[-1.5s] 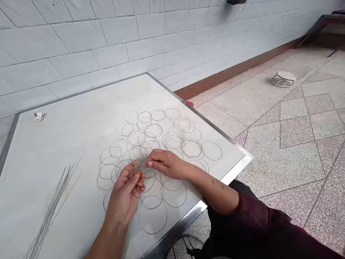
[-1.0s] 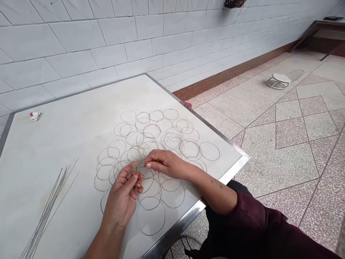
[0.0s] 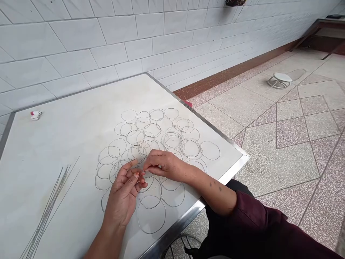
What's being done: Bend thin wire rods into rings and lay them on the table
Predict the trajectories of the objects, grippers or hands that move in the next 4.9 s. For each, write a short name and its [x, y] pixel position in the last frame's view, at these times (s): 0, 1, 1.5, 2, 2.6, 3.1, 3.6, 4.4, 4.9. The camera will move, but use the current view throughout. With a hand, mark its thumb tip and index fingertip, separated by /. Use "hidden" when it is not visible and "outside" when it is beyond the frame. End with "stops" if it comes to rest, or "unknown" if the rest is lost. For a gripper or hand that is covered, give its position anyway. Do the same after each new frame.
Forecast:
left hand: [140, 171]/[136, 161] [146, 177]/[142, 162] [147, 178]/[145, 162] [147, 178]/[145, 162] [147, 178]/[143, 160] [147, 180]/[144, 161] [143, 177]/[139, 160] [135, 171]/[128, 160] [126, 175]/[114, 162]
right hand: [147, 170]/[143, 172] [146, 177]/[146, 175] [146, 177]/[146, 179] [147, 179]/[147, 181] [148, 175]/[146, 177] [147, 175]/[145, 178] [147, 170]/[143, 171] [145, 170]/[146, 160] [146, 175]/[145, 169]

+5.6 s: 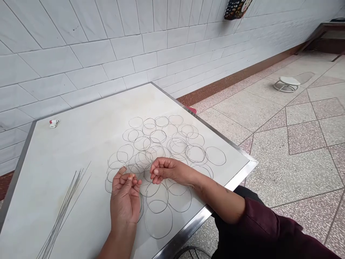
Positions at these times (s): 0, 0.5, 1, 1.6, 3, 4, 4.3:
thin wire ring: [141, 174] [142, 169] [146, 171] [145, 172] [147, 171] [146, 170] [149, 168]
left hand: [133, 175]/[124, 168] [137, 174]/[128, 169] [151, 176]/[142, 167] [151, 178]/[143, 166] [151, 180]/[149, 169] [149, 177]/[143, 167] [145, 177]/[140, 164]
right hand: [152, 172]/[152, 173] [154, 168]/[151, 162] [152, 177]/[151, 179] [154, 179]/[150, 180] [155, 178]/[152, 179] [158, 172]/[156, 174] [161, 165]/[159, 165]

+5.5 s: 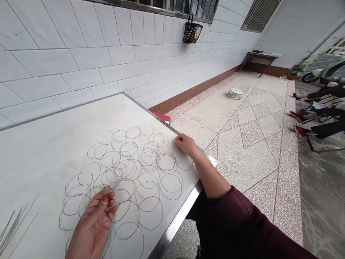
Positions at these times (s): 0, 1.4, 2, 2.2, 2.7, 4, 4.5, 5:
thin wire ring: [169, 142] [176, 141] [167, 150] stops
left hand: [107, 199]/[107, 189] [110, 198]/[108, 191] [124, 205]/[124, 201] [126, 233]/[134, 228] outside outside outside outside
right hand: [177, 142]/[176, 142] [185, 140]/[182, 141] [177, 134]/[173, 137] [161, 171]/[158, 174] outside outside outside outside

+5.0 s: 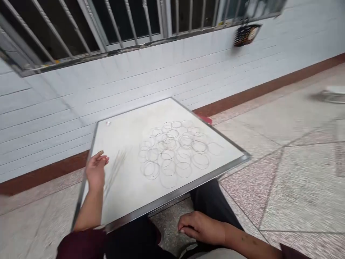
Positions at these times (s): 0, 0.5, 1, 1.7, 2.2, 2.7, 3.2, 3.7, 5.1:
thin bendable wire rod: [101, 161] [85, 169] [140, 186] [146, 196] [148, 195] [156, 186] [156, 183] [152, 165] [159, 154]
left hand: [105, 158]/[102, 154] [88, 165]/[80, 161] [144, 186]/[138, 183] [146, 190]/[147, 185] [147, 185]/[148, 179] [144, 186]/[144, 179] [149, 181]/[154, 174] [148, 161]/[153, 158] [157, 152]/[160, 147]
right hand: [181, 234]/[178, 237] [167, 236]/[165, 242] [158, 184]/[156, 182] [165, 189]/[162, 190] [166, 187]/[166, 188] [176, 173]/[164, 171] [170, 174]/[158, 171] [160, 161]/[153, 155] [167, 159]/[162, 159]

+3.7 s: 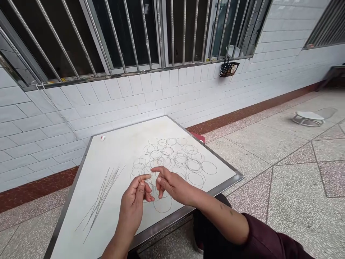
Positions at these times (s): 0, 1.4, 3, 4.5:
thin bendable wire rod: [149, 184] [156, 172] [158, 173] [158, 170]
left hand: [145, 179]/[151, 176] [154, 169]/[157, 164] [156, 169]/[157, 173] [157, 170]/[158, 172]
right hand: [157, 179]/[151, 173] [164, 177]/[159, 177] [159, 167]/[157, 171] [159, 165]/[157, 168]

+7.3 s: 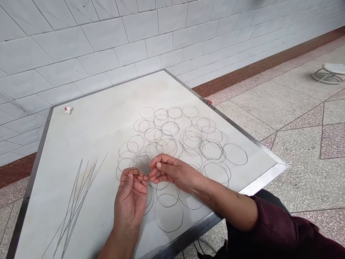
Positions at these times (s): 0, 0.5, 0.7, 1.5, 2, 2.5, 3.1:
thin bendable wire rod: [143, 171] [142, 171] [142, 172] [146, 170] [146, 170] [149, 171] [159, 183]
left hand: [132, 171]/[130, 173] [132, 171]/[129, 174] [133, 172]/[129, 175] [137, 172]/[133, 174] [138, 173]/[135, 176] [141, 172]/[140, 175] [153, 175]/[156, 182]
right hand: [156, 162]/[152, 168] [153, 172]/[149, 169] [154, 171]/[150, 171] [159, 159]/[156, 168] [160, 159]/[159, 163] [160, 156]/[157, 162] [156, 173]/[150, 173]

